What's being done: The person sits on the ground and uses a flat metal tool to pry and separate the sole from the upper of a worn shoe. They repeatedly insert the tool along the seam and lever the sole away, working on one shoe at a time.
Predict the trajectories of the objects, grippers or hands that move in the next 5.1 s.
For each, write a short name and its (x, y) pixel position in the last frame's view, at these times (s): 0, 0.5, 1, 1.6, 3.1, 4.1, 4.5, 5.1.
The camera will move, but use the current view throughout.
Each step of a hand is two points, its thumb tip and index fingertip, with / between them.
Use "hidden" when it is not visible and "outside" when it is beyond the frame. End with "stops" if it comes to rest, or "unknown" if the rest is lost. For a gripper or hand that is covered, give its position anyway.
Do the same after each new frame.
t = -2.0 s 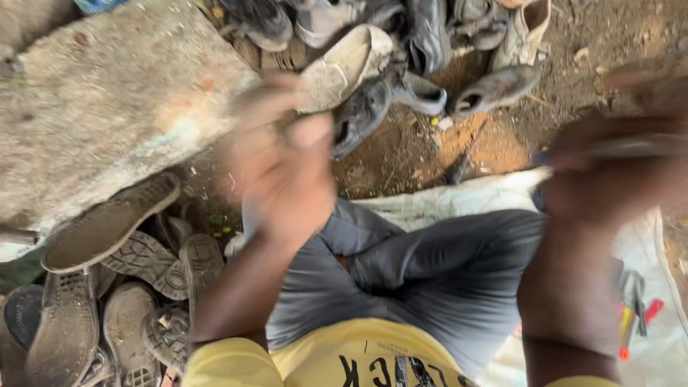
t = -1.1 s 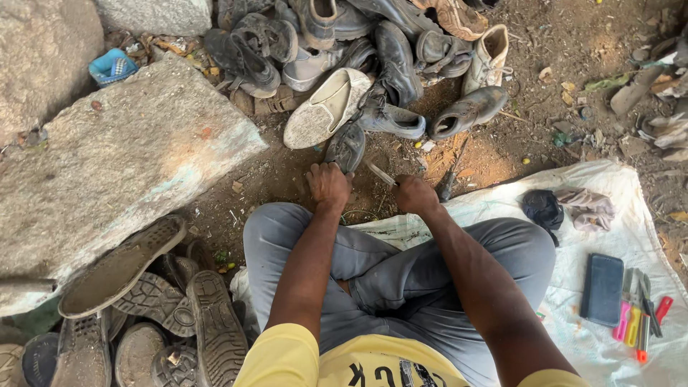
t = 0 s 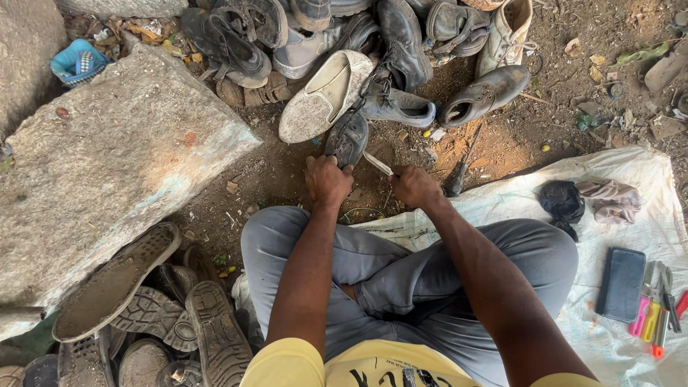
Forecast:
flat metal knife: (381, 166) (378, 161) (370, 167) (373, 174) (361, 168) (355, 184) (349, 186) (358, 202)
left hand: (351, 169)/(336, 164) (351, 167)/(339, 166) (342, 161)/(335, 162) (345, 159)/(338, 159) (346, 153)/(338, 158) (346, 154)/(338, 159) (345, 153)/(337, 159) (351, 184)/(339, 178)
right hand: (390, 176)/(393, 181) (389, 168)/(384, 166) (379, 178)/(379, 182) (378, 188)/(382, 177) (363, 175)/(366, 170) (362, 197)/(364, 192) (355, 204)/(356, 195) (359, 210)/(359, 203)

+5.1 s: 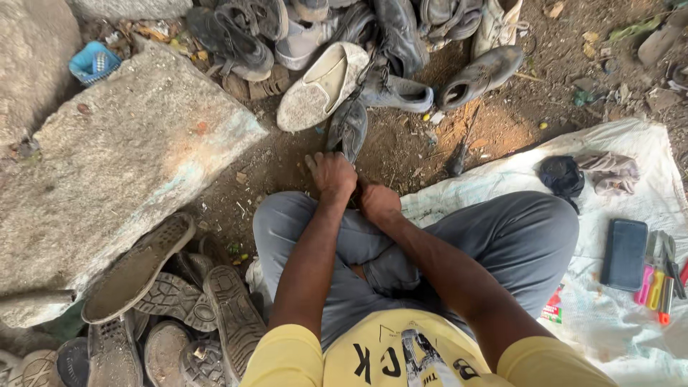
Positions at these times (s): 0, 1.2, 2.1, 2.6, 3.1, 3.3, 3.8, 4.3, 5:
flat metal knife: (360, 185) (385, 163) (380, 166) (380, 162) (383, 165) (384, 171) (385, 176) (387, 170) (382, 163)
worn black shoe (sole part): (346, 132) (351, 107) (353, 112) (354, 105) (353, 113) (354, 118) (357, 117) (340, 144) (336, 145)
left hand: (352, 168)/(340, 163) (376, 122)/(365, 132) (371, 153)/(365, 144) (382, 149)/(373, 139) (386, 147)/(376, 142) (387, 149)/(378, 145) (389, 154)/(380, 149) (385, 150)/(374, 144) (377, 134)/(365, 138)
right hand: (361, 193)/(361, 187) (389, 169)/(392, 160) (378, 169)/(383, 158) (378, 168)/(381, 163) (381, 175)/(385, 173) (381, 181)/(387, 183) (386, 190)/(392, 188) (387, 180)/(388, 173) (383, 174)/(386, 169)

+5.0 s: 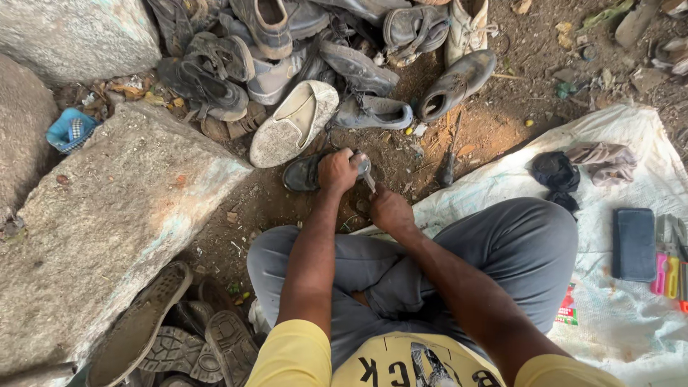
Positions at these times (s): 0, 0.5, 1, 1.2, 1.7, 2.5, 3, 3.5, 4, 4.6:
worn black shoe (sole part): (323, 171) (323, 171) (324, 169) (330, 171) (337, 168) (336, 163) (337, 163) (337, 165) (338, 167) (340, 158)
left hand: (362, 155)/(350, 159) (361, 151)/(350, 159) (356, 144)/(347, 153) (356, 144)/(348, 154) (362, 168)/(349, 156) (354, 153)/(346, 150) (346, 145)/(340, 144) (346, 145)/(341, 144) (346, 143)/(343, 144) (359, 163)/(343, 148)
right hand: (373, 195)/(376, 189) (369, 192)/(376, 190) (368, 193)/(374, 192) (370, 190)/(377, 192) (378, 182)/(377, 173) (365, 205)/(370, 195) (364, 181)/(367, 167) (359, 189)/(362, 176) (356, 191)/(359, 178) (360, 197)/(360, 184)

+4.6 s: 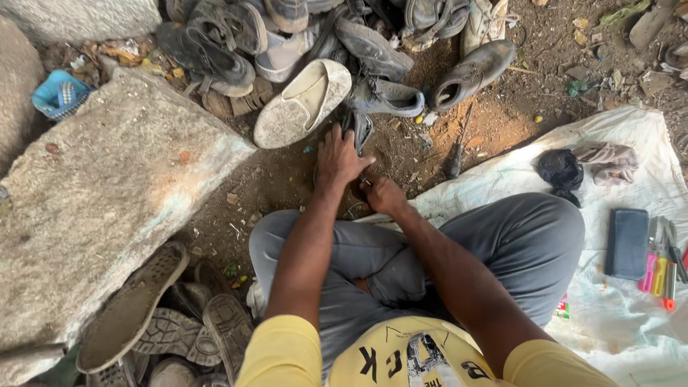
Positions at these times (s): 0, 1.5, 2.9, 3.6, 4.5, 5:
flat metal knife: (365, 182) (372, 213) (400, 153) (365, 119) (381, 158) (378, 171)
worn black shoe (sole part): (346, 145) (352, 154) (369, 171) (338, 174) (352, 141) (352, 139)
left hand: (365, 151)/(350, 135) (345, 128)/(338, 132) (323, 145)/(322, 144) (371, 182)/(366, 162) (363, 151)/(355, 137) (362, 149)/(359, 127)
right hand: (364, 185)/(365, 173) (382, 225)/(391, 222) (380, 185)/(387, 172) (367, 136)/(379, 126) (386, 165)/(395, 175) (379, 179)/(384, 176)

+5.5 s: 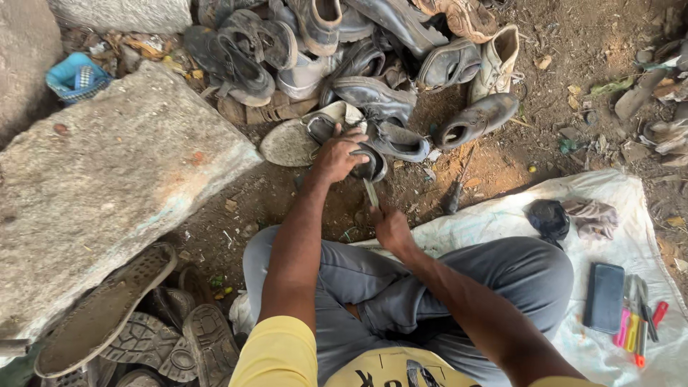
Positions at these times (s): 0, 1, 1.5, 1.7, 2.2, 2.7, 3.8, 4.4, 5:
flat metal knife: (372, 196) (380, 198) (383, 192) (378, 191) (372, 200) (372, 193) (368, 166) (368, 184) (379, 203)
worn black shoe (sole part): (357, 155) (360, 157) (363, 154) (361, 156) (362, 154) (365, 156) (346, 181) stops
left hand: (367, 161)/(364, 140) (371, 157)/(367, 142) (372, 156)/(369, 141) (370, 155)/(368, 141) (371, 153)/(368, 140) (372, 145)/(361, 145) (346, 145)/(334, 145) (344, 143)/(334, 146) (341, 140)/(331, 143)
right hand: (370, 204)/(371, 202) (376, 207)/(380, 204) (380, 205)/(386, 199) (377, 203)/(382, 196) (370, 205)/(372, 206) (372, 199)/(376, 190) (371, 173)/(386, 191) (375, 191)/(379, 189) (389, 216)/(391, 206)

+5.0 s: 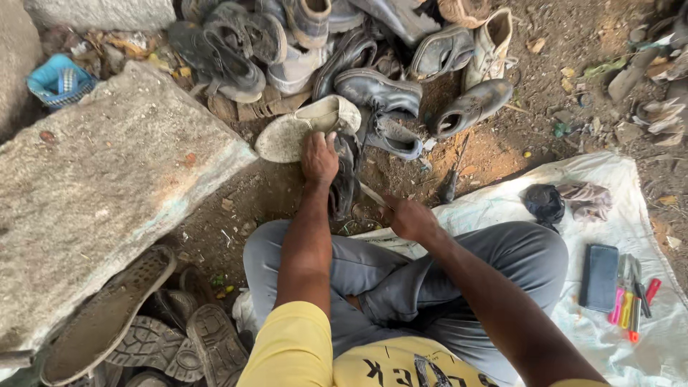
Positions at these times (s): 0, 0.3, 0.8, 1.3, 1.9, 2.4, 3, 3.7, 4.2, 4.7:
flat metal knife: (373, 196) (392, 163) (434, 177) (445, 159) (372, 192) (365, 192) (367, 180) (398, 177) (482, 123) (474, 124)
worn black shoe (sole part): (343, 175) (342, 181) (342, 166) (341, 174) (324, 149) (329, 150) (344, 148) (336, 146) (350, 146) (344, 142)
black leather shoe upper: hidden (372, 192) (407, 194) (407, 152) (397, 190) stops
grey insole: hidden hidden hidden hidden (324, 147) (328, 147) (341, 131) (340, 126) (448, 136) hidden
left hand: (333, 133)/(323, 137) (327, 138)/(325, 151) (358, 143)/(349, 155) (342, 158)/(320, 147) (318, 142)/(317, 138) (311, 134)/(317, 145) (323, 137)/(327, 139) (333, 131)/(327, 134) (342, 134)/(345, 148) (330, 128)/(324, 131)
right hand: (383, 208)/(385, 198) (380, 197)/(393, 171) (424, 212)/(437, 207) (425, 180)/(425, 181) (385, 206)/(386, 210) (375, 207)/(382, 210) (372, 197)/(380, 206) (401, 199)/(409, 200) (465, 148)/(463, 146) (464, 147)/(473, 143)

